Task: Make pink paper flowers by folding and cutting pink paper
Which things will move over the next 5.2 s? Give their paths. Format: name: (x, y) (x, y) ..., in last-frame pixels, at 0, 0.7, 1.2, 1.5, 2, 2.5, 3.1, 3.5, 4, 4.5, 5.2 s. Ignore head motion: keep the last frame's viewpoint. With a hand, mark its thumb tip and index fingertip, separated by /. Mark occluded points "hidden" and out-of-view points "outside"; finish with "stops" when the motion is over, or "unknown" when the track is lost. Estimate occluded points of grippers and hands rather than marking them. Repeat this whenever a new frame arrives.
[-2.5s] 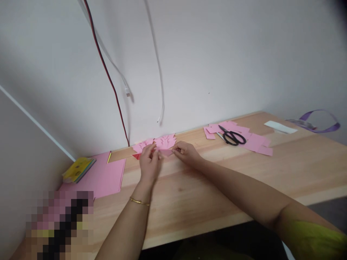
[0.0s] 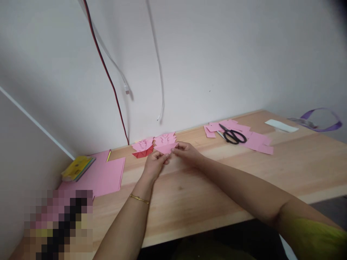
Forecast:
right hand: (172, 150)/(174, 153) (171, 153)/(171, 152) (171, 153)/(171, 152) (171, 153)/(170, 153) (171, 152)/(172, 152) (171, 152)/(172, 152) (176, 142)/(177, 142) (174, 147)/(173, 143) (171, 153)/(170, 143) unknown

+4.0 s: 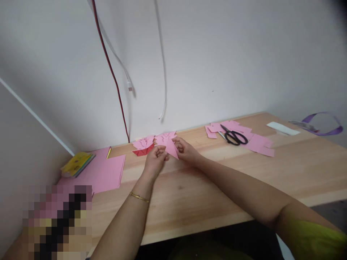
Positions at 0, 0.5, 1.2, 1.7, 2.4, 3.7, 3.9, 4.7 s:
folded pink paper piece: (170, 147) (167, 147) (167, 153) (164, 149) (161, 150) (164, 151) stops
left hand: (169, 153)/(166, 148) (167, 151)/(167, 156) (165, 149)/(164, 153) (171, 151)/(171, 150) (167, 150)/(164, 143) (167, 148)/(168, 148) (167, 149)/(169, 148) (169, 151)/(172, 149)

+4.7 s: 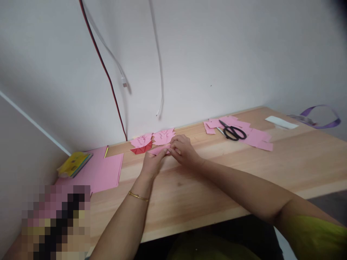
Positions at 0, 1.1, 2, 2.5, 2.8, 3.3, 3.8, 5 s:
left hand: (167, 149)/(170, 146) (168, 150)/(171, 151) (168, 151)/(169, 151) (169, 150)/(168, 148) (170, 150)/(169, 148) (169, 149)/(169, 149) (172, 151)/(170, 155) (175, 156)/(173, 157)

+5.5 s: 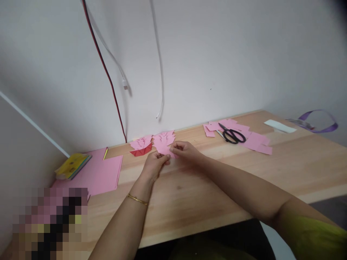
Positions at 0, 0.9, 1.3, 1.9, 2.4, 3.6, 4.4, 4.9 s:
left hand: (171, 155)/(168, 156) (162, 148)/(162, 150) (162, 148)/(161, 150) (160, 146)/(161, 149) (167, 151)/(165, 149) (166, 151)/(164, 149) (166, 151)/(165, 150) (160, 146)/(164, 149)
right hand: (171, 148)/(174, 152) (167, 148)/(167, 153) (169, 147)/(171, 151) (169, 147)/(166, 151) (168, 150)/(166, 149) (169, 149)/(169, 151) (167, 151)/(166, 152) (169, 148)/(166, 152)

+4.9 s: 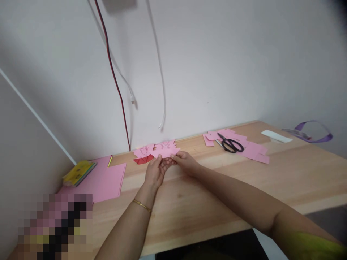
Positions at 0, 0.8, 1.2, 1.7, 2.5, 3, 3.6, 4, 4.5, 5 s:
left hand: (162, 154)/(166, 157) (167, 158)/(166, 158) (164, 156)/(165, 158) (167, 159)/(166, 157) (166, 158)/(163, 158) (170, 159)/(168, 157) (173, 162)/(171, 164) (171, 160)/(169, 160) (165, 156)/(161, 160) (167, 157)/(165, 159)
right hand: (170, 156)/(168, 160) (170, 159)/(167, 157) (169, 158)/(169, 159) (169, 159)/(168, 159) (175, 151)/(176, 147) (172, 157)/(171, 153) (172, 157)/(173, 159) (174, 153)/(173, 155) (174, 153)/(176, 151) (168, 159)/(168, 161)

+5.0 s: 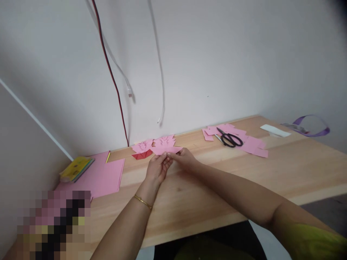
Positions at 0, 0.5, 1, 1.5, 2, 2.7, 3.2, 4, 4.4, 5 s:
left hand: (167, 152)/(165, 154) (160, 147)/(165, 151) (160, 148)/(163, 150) (164, 153)/(163, 150) (168, 155)/(164, 150) (167, 156)/(164, 150) (168, 156)/(165, 150) (168, 158)/(165, 154) (167, 158)/(165, 155) (166, 152)/(168, 154)

